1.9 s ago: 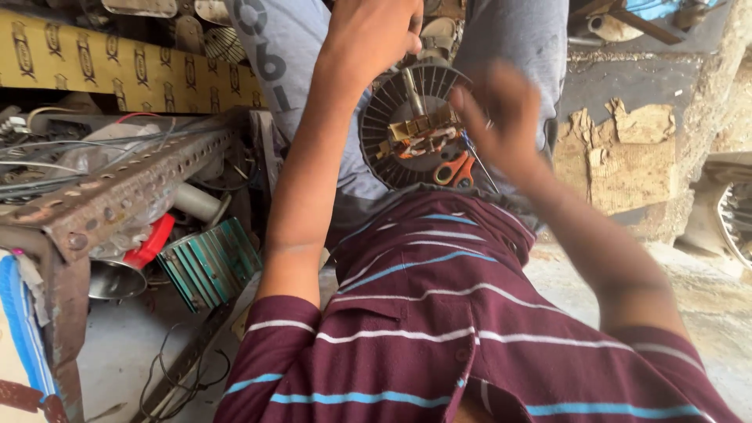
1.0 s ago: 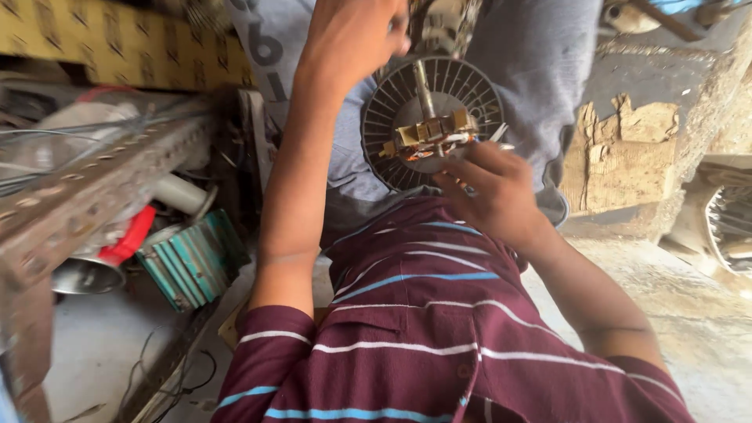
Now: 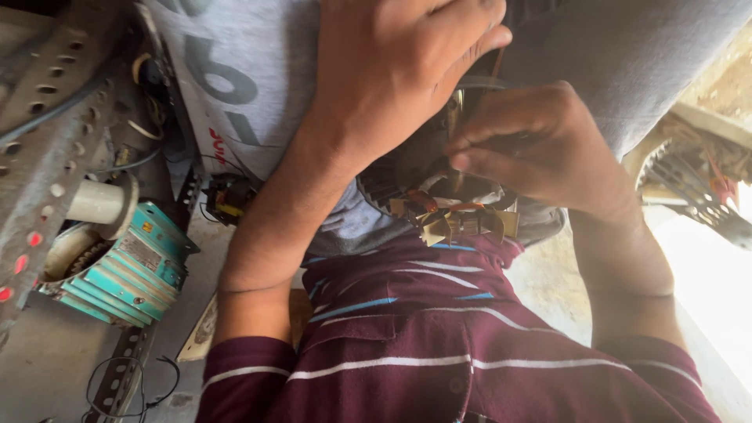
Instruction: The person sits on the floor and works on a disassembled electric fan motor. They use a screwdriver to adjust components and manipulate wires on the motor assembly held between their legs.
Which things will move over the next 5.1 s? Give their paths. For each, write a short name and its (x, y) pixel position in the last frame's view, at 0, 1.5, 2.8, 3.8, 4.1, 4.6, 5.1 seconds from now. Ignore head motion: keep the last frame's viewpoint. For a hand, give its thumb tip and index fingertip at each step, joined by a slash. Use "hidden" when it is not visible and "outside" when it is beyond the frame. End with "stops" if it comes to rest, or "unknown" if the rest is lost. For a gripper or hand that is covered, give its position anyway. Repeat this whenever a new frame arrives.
fan motor stator with shaft: (458, 211) (464, 214) (480, 206) (482, 185) (486, 215) (477, 213) (456, 200)
thin copper wire: (496, 66) hidden (410, 102) (426, 104) (417, 109) (405, 126) (391, 188)
left hand: (510, 27)/(488, 9) (443, 224)/(434, 207) (476, 270)/(460, 228) (502, 233)/(535, 198) (492, 241)/(516, 181) (494, 266)/(503, 192) (460, 332)/(457, 331)
right hand: (456, 161)/(455, 147) (513, 251)/(514, 263) (487, 258)/(497, 260) (535, 214)/(543, 227) (562, 186)/(566, 195) (565, 158)/(563, 172) (511, 188)/(519, 200)

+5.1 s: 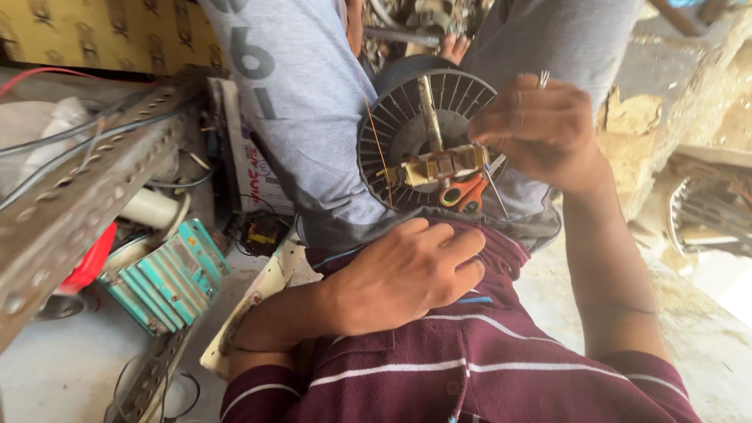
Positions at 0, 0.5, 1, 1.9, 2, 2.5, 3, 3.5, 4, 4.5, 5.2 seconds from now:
fan motor stator with shaft: (441, 167) (441, 167) (445, 162) (462, 161) (464, 162) (455, 156) (455, 157) (435, 167) (438, 162) (439, 178) (428, 173)
thin copper wire: (377, 143) (385, 180) (397, 167) (424, 137) (426, 125) (440, 72) hidden hidden hidden hidden (410, 114)
left hand: (458, 277)/(455, 275) (437, 291)/(443, 291) (426, 255)/(426, 239) (475, 184)/(480, 140) (472, 196)/(478, 173) (470, 170)/(462, 163) (466, 173)/(459, 165) (439, 185)/(412, 183) (430, 175)/(429, 168) (431, 192)/(428, 174) (414, 177)/(416, 170)
right hand: (473, 129)/(478, 130) (487, 156)/(485, 168) (475, 202)/(462, 198) (483, 162)/(478, 148) (480, 165)/(475, 153) (472, 163)/(474, 146) (469, 175)/(469, 159) (452, 176)/(463, 165) (441, 188)/(461, 154) (451, 198)/(461, 170) (449, 168)/(437, 157)

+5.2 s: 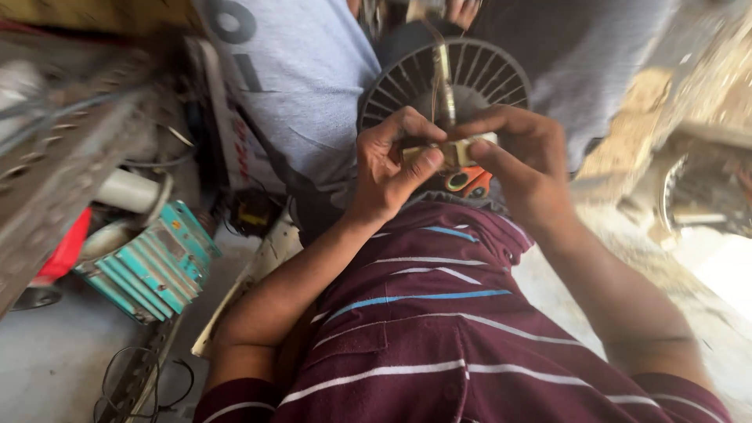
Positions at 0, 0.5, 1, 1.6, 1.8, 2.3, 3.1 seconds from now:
fan motor stator with shaft: (450, 150) (466, 149) (466, 152) (464, 150) (465, 146) stops
thin copper wire: (437, 82) (448, 71) (462, 76) (448, 58) (459, 66) (454, 48) (471, 87)
left hand: (437, 156)/(438, 147) (450, 159)/(444, 154) (449, 161)/(437, 157) (448, 158)/(441, 156) (450, 151)/(442, 155) (451, 132)/(432, 159) (493, 75)/(484, 69)
right hand: (477, 149)/(464, 134) (489, 146)/(480, 136) (484, 143)/(485, 144) (487, 132)/(481, 142) (491, 130)/(477, 145) (499, 115)/(491, 142) (476, 109)/(465, 102)

